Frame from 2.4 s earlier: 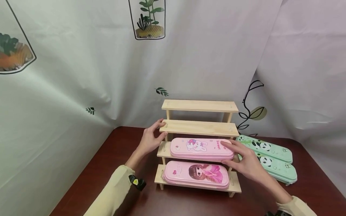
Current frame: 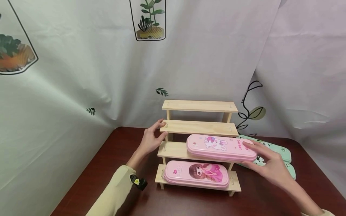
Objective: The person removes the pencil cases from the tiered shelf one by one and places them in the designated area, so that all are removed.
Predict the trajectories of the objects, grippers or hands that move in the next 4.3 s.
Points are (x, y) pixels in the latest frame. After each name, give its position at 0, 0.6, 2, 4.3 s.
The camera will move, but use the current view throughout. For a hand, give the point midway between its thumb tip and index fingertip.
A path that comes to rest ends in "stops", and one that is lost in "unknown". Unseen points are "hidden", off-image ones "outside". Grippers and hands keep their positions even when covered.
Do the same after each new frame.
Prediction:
pink bunny pencil case: (221, 148) (232, 150) (259, 159) (290, 180)
right hand: (245, 156) (257, 159) (290, 173) (324, 196)

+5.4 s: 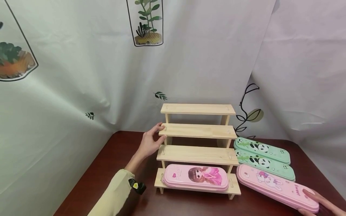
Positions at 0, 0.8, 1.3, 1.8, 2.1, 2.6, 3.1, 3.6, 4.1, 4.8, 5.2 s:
pink bunny pencil case: (275, 187) (270, 185) (268, 184) (267, 185) stops

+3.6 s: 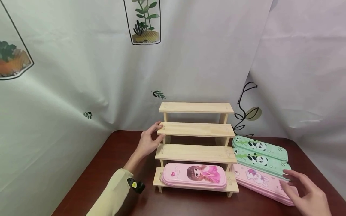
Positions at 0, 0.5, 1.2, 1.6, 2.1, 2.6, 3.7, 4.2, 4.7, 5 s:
right hand: (283, 179) (259, 176) (234, 180) (228, 182) (223, 184) (218, 185) (214, 184) (215, 184) (217, 187) (218, 188)

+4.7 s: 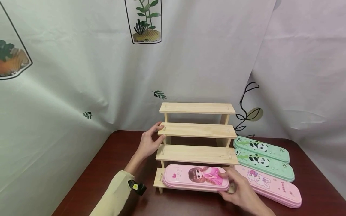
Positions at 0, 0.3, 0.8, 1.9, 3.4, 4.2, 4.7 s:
pink pencil case with girl picture: (196, 178) (197, 178) (199, 178) (207, 179) (226, 181) (234, 184) hidden
right hand: (218, 188) (220, 189) (222, 189) (232, 193) (253, 199) (262, 203) unknown

